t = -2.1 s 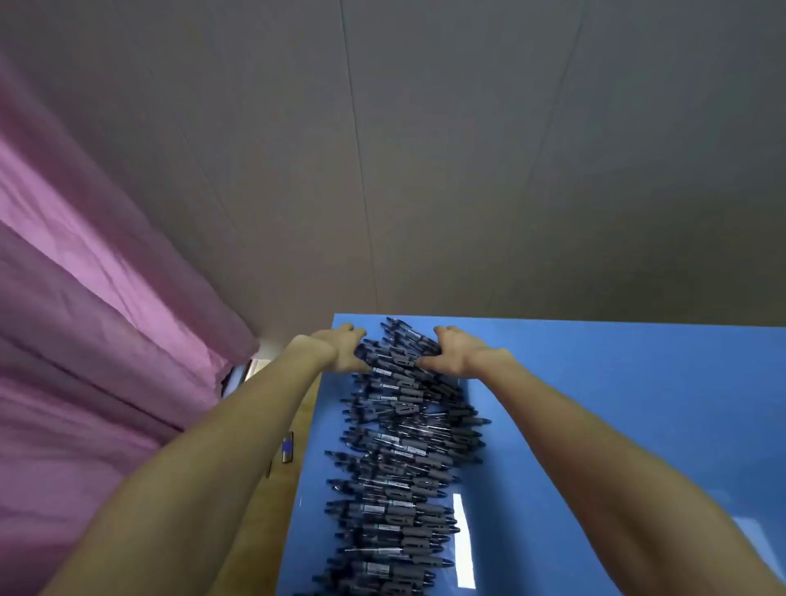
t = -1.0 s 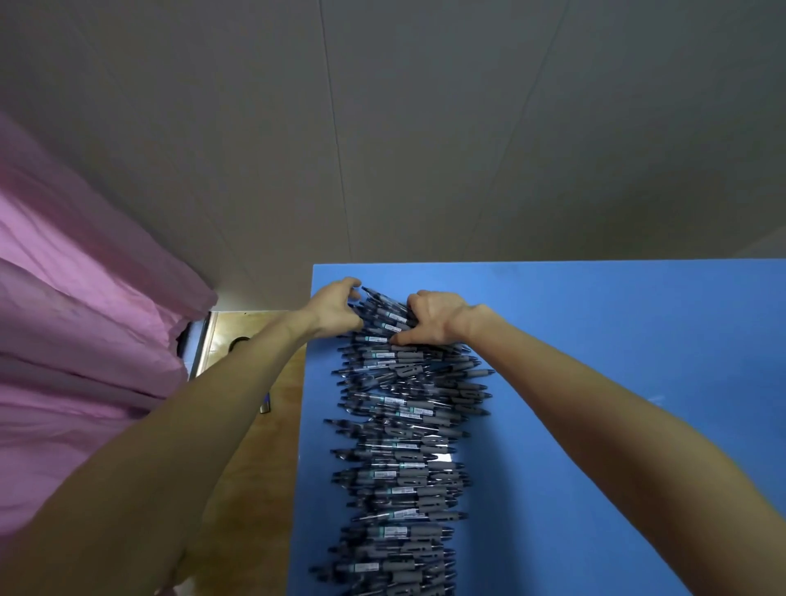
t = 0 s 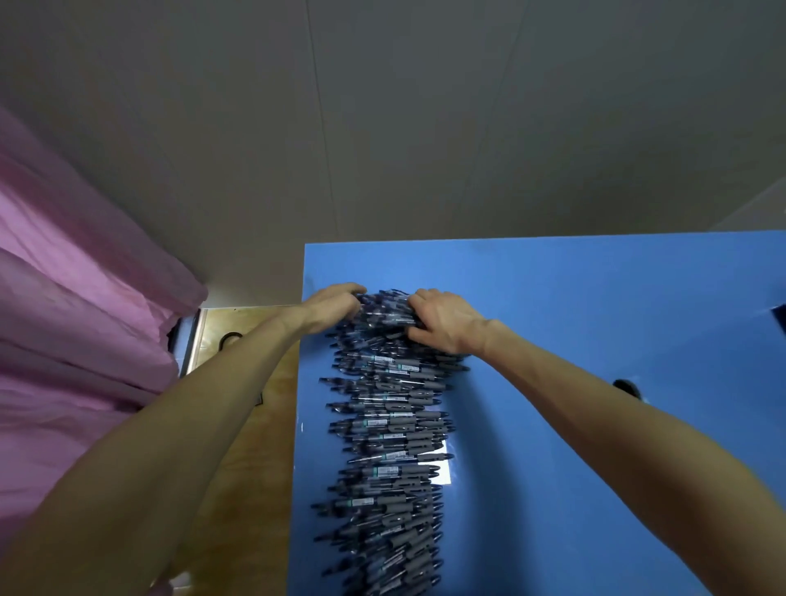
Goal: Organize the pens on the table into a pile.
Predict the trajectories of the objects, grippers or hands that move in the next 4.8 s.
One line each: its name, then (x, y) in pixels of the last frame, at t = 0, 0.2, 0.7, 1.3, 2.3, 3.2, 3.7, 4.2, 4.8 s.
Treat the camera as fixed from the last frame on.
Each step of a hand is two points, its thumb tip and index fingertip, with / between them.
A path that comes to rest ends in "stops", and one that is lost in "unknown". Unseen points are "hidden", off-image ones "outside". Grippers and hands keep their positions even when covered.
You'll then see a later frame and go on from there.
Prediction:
pile of black and gray pens: (391, 433) (388, 439) (392, 446) (390, 446) (390, 423) (388, 440) (389, 442) (389, 444) (390, 458)
left hand: (352, 314)/(365, 292) (383, 308)/(368, 309) (392, 360)/(371, 302) (384, 360)/(364, 310) (380, 298)/(371, 284) (361, 319)/(358, 301) (362, 324)/(356, 299) (355, 321)/(343, 305) (364, 344)/(351, 327)
right hand: (409, 328)/(420, 315) (405, 352)/(414, 335) (399, 388)/(402, 350) (400, 392)/(412, 343) (406, 298)/(406, 286) (424, 328)/(424, 313) (425, 328)/(422, 319) (404, 322)/(406, 321) (402, 332)/(404, 332)

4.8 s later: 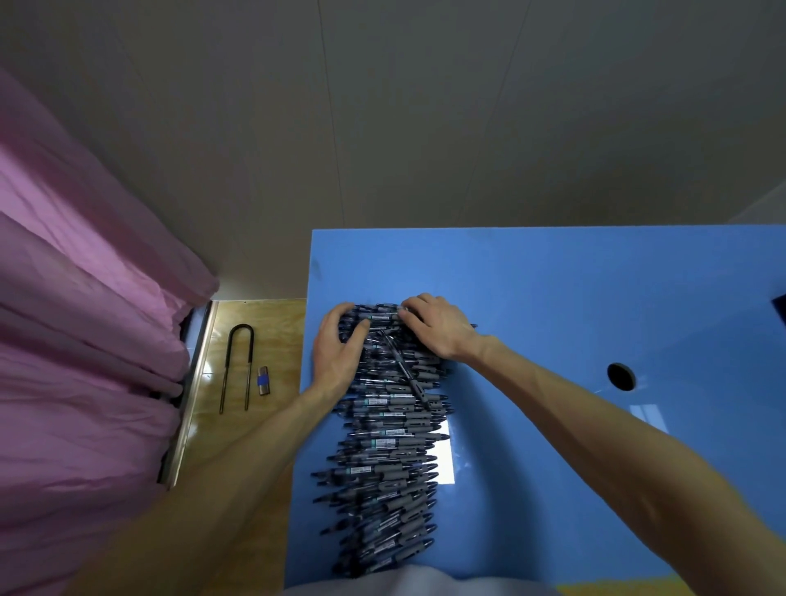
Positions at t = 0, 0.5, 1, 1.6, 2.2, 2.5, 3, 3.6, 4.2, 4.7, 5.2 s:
pile of black and gray pens: (388, 430) (387, 434) (389, 437) (388, 446) (388, 456) (390, 454) (394, 450) (392, 445) stops
left hand: (365, 320)/(354, 305) (370, 331)/(349, 313) (377, 326)/(357, 310) (378, 338)/(368, 322) (376, 350)/(374, 342) (375, 348)/(373, 337) (365, 353)/(354, 332) (374, 346)/(359, 321) (389, 352)/(359, 321) (390, 348)/(365, 310) (379, 340)/(355, 308)
right hand: (402, 310)/(405, 312) (401, 312)/(402, 318) (400, 332)/(400, 321) (401, 343)/(397, 326) (401, 356)/(396, 336) (428, 334)/(428, 325) (456, 363)/(462, 347) (422, 343)/(444, 321) (410, 338)/(426, 308) (403, 332)/(402, 310) (421, 346)/(406, 323)

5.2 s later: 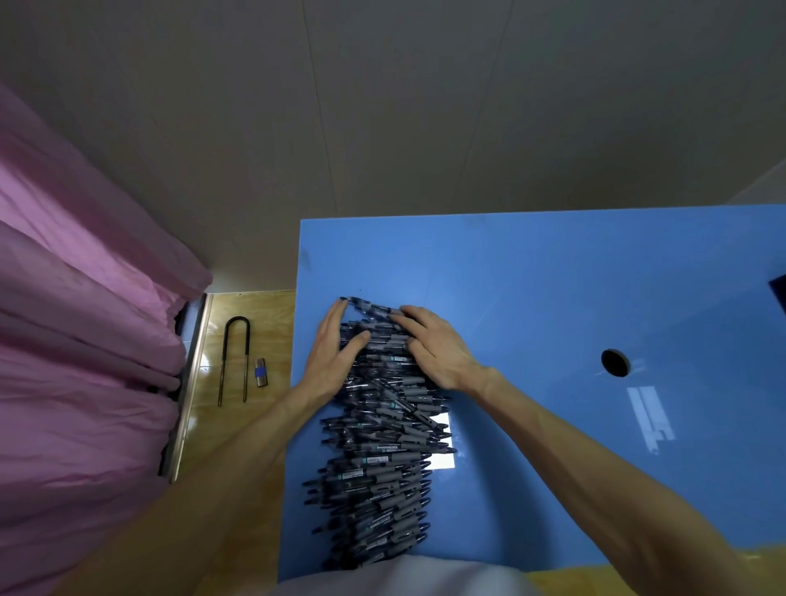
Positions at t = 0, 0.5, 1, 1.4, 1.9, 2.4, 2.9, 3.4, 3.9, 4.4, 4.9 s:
pile of black and gray pens: (383, 430) (382, 428) (382, 430) (375, 444) (377, 445) (377, 428) (378, 423) (377, 411) (380, 415) (380, 406) (381, 406)
left hand: (368, 331)/(344, 300) (373, 328)/(349, 296) (354, 357)/(327, 314) (365, 475)/(326, 388) outside/(351, 469) (363, 538)/(318, 428) (371, 523)/(309, 424) (377, 505)/(325, 402) (369, 495)/(302, 416) (377, 491)/(314, 408) (374, 495)/(299, 410)
right hand: (412, 336)/(397, 314) (388, 328)/(393, 304) (418, 352)/(434, 315) (432, 420)/(447, 374) (390, 563)/(397, 484) (394, 527)/(403, 440) (385, 523)/(404, 439) (381, 499)/(416, 402) (386, 511)/(463, 428) (394, 487)/(445, 418) (387, 484)/(457, 412)

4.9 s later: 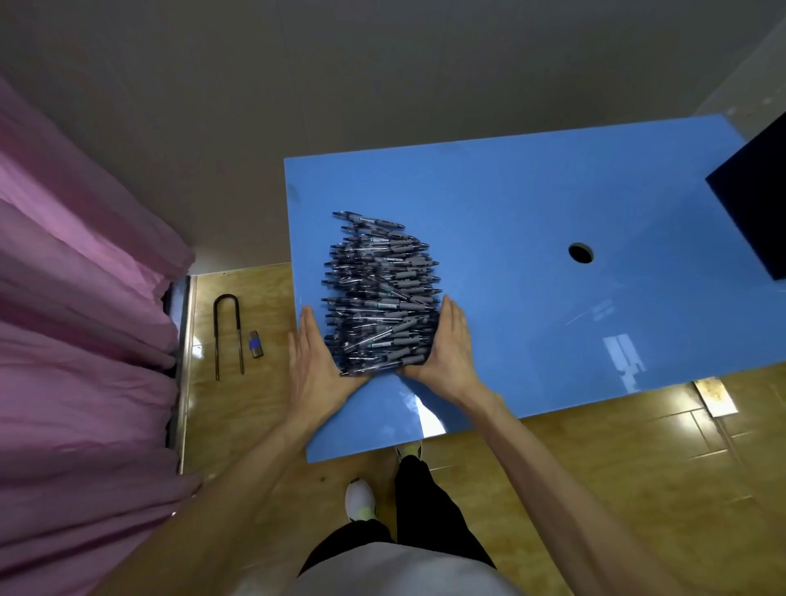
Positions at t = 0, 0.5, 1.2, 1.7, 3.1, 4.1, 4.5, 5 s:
left hand: (384, 364)/(307, 307) (387, 364)/(314, 296) (387, 360)/(313, 295) (385, 368)/(313, 301) (385, 388)/(327, 312) (395, 384)/(324, 300) (396, 375)/(323, 295) (399, 370)/(322, 290)
right hand: (393, 363)/(448, 298) (370, 367)/(427, 288) (375, 358)/(441, 289) (381, 359)/(445, 293) (423, 365)/(454, 309) (414, 365)/(440, 306) (394, 236)/(402, 211) (358, 236)/(377, 235)

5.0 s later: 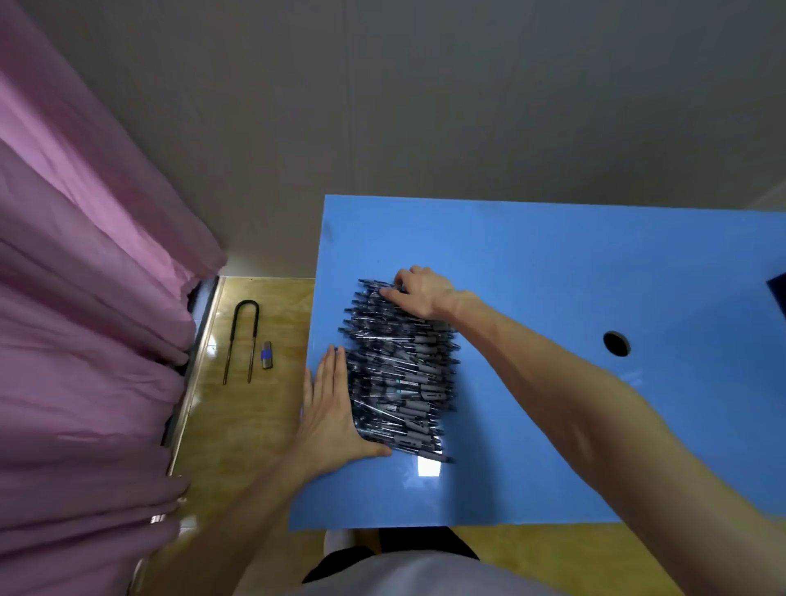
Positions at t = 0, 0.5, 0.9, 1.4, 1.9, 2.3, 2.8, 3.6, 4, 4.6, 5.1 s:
pile of black and gray pens: (398, 369) (400, 370) (398, 372) (400, 366) (407, 348) (410, 325) (410, 321) (412, 312) stops
left hand: (400, 447)/(336, 345) (405, 443)/(343, 337) (406, 444)/(341, 339) (411, 440)/(345, 333) (413, 419)/(351, 317) (423, 390)/(351, 303) (428, 372)/(347, 297) (425, 372)/(353, 284) (429, 376)/(353, 293) (434, 368)/(359, 287) (430, 371)/(360, 290)
right hand: (383, 289)/(402, 288) (384, 300)/(406, 295) (386, 318)/(404, 301) (384, 327)/(406, 302) (384, 312)/(408, 289) (378, 288)/(400, 256) (389, 271)/(397, 263) (385, 257)/(400, 248) (382, 247)/(403, 255) (398, 262)/(412, 269) (407, 262)/(405, 265)

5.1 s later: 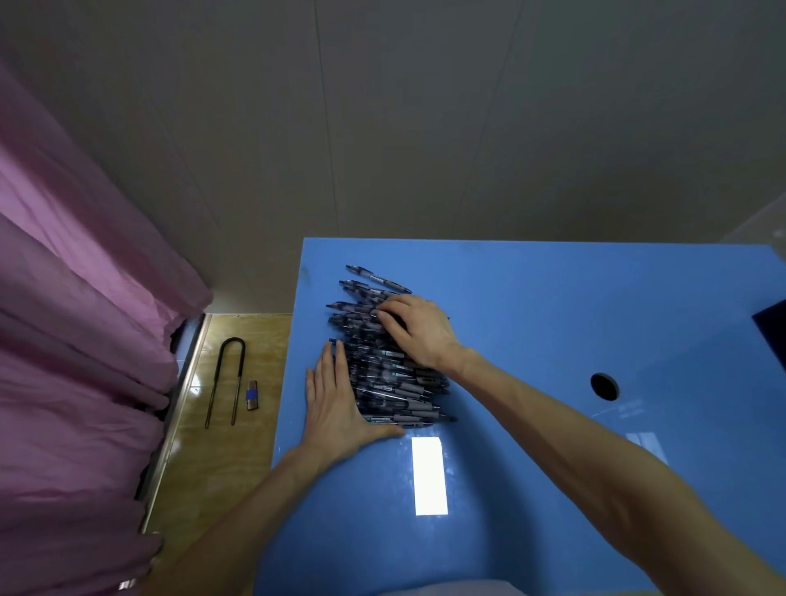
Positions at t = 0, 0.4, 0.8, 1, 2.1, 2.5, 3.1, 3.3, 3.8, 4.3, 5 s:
black and gray pen: hidden hidden hidden hidden (419, 311) (465, 336) (396, 265) (374, 271) hidden hidden hidden
small bunch of pens: hidden hidden hidden hidden (377, 282) (377, 282) (377, 282) (370, 282) (374, 282) (390, 272) (408, 263)
left hand: (408, 426)/(335, 339) (381, 334)/(328, 304) (374, 295)/(343, 287) (370, 292)/(343, 287) (390, 304)/(352, 288) (369, 294)/(347, 287) (360, 294)/(340, 285) (353, 287)/(332, 279) (361, 293)/(350, 276) (352, 290)/(350, 279) (377, 286)/(382, 267)
right hand: (383, 309)/(383, 310) (396, 311)/(393, 305) (384, 310)/(389, 306) (389, 298)/(392, 312) (446, 310)/(449, 301) (478, 344)/(476, 339) (406, 271)/(402, 271) (386, 282)/(392, 276) (393, 291)/(393, 282) (401, 290)/(414, 285) (415, 286)/(428, 272)

